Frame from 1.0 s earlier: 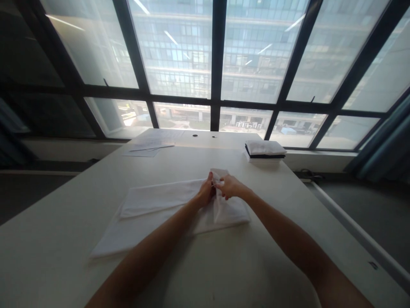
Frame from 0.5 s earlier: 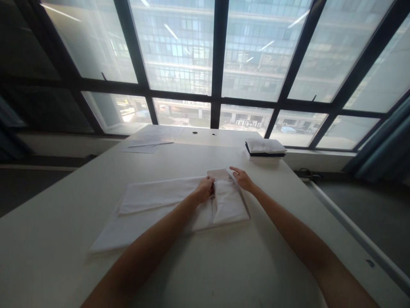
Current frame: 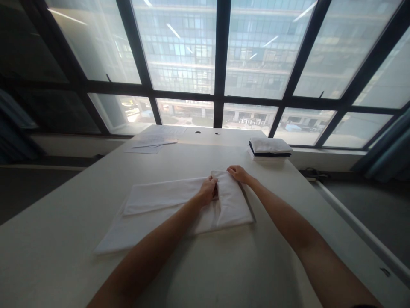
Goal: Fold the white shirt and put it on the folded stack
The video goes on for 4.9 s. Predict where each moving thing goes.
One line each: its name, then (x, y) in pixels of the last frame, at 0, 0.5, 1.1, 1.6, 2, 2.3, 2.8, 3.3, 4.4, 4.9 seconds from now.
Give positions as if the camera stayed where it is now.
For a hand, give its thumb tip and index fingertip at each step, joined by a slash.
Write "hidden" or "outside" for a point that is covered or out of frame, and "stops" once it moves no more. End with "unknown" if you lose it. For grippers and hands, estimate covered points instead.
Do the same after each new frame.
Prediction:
left hand: (220, 178)/(220, 177) (216, 179)/(216, 174) (219, 181)/(220, 171) (223, 188)/(226, 180) (219, 185)/(218, 177) (216, 185)/(216, 176) (203, 178)/(203, 169) (209, 180)/(215, 172) (130, 202)/(133, 195) (130, 206)/(122, 214)
right hand: (227, 170)/(227, 174) (227, 172)/(226, 172) (220, 215)/(220, 197) (227, 186)/(223, 177) (231, 179)/(230, 172) (224, 186)/(223, 178) (212, 201)/(216, 187) (213, 200)/(215, 187) (219, 200)/(214, 189) (219, 200)/(215, 189)

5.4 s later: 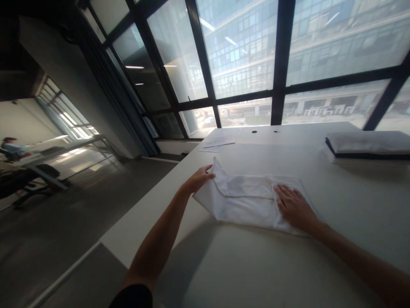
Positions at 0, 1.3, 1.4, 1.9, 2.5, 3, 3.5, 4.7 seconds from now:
white shirt: (253, 199) (266, 202) (267, 202) (267, 202) (267, 202) (267, 202) (267, 202) (268, 198)
left hand: (216, 177)/(219, 168) (257, 188)/(256, 178) (260, 191)/(258, 180) (256, 186)/(254, 177) (265, 194)/(261, 182) (268, 200)/(263, 187) (266, 191)/(262, 180) (263, 185)/(267, 179)
right hand: (279, 199)/(274, 187) (278, 199)/(273, 186) (278, 199)/(273, 186) (278, 199)/(274, 186) (277, 199)/(273, 186) (277, 199)/(273, 187) (277, 198)/(273, 187) (291, 186)/(287, 182)

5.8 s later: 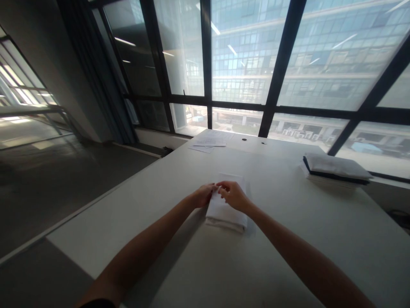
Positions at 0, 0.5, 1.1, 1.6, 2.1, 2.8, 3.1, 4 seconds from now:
white shirt: (227, 205) (229, 201) (230, 204) (235, 204) (239, 204) (241, 204) stops
left hand: (222, 186)/(222, 188) (221, 188)/(218, 182) (240, 186)/(242, 181) (229, 179)/(226, 179) (225, 180)/(223, 181) (263, 219)/(272, 211) (245, 209)/(252, 205) unknown
right hand: (220, 190)/(215, 188) (247, 226)/(231, 206) (233, 229)/(232, 204) (261, 216)/(245, 205) (270, 203)/(259, 200) (248, 188)/(244, 180) (247, 196)/(249, 188) (270, 222)/(267, 208)

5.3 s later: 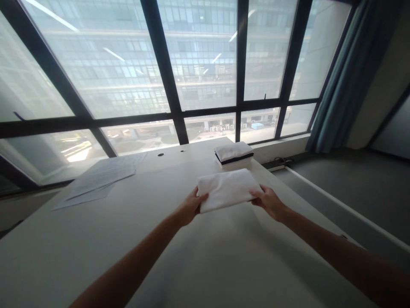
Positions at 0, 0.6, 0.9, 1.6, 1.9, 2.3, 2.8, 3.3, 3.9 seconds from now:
white shirt: (229, 189) (234, 144) (233, 147) (233, 149) (233, 149) (233, 149) (233, 148) (231, 151) (197, 172)
stack of folded clothes: (234, 153) (234, 153) (234, 153) (234, 153) (234, 153) (234, 153) (236, 156) (233, 159) (199, 184)
left hand: (211, 192)/(208, 184) (223, 148)/(219, 145) (219, 151)/(215, 150) (192, 187)/(190, 181) (192, 191)/(189, 184) (193, 189)/(188, 183) (227, 172)/(222, 165) (225, 177)/(222, 171) (187, 207)/(186, 195)

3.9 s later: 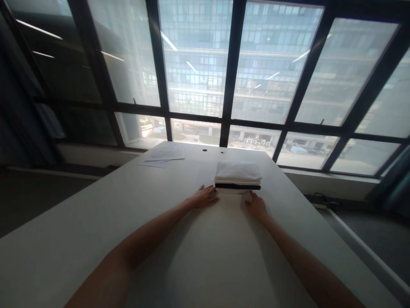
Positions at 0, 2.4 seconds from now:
white shirt: (238, 173) (212, 181)
stack of folded clothes: (238, 183) (211, 196)
right hand: (248, 202)/(248, 190) (235, 190)/(232, 186)

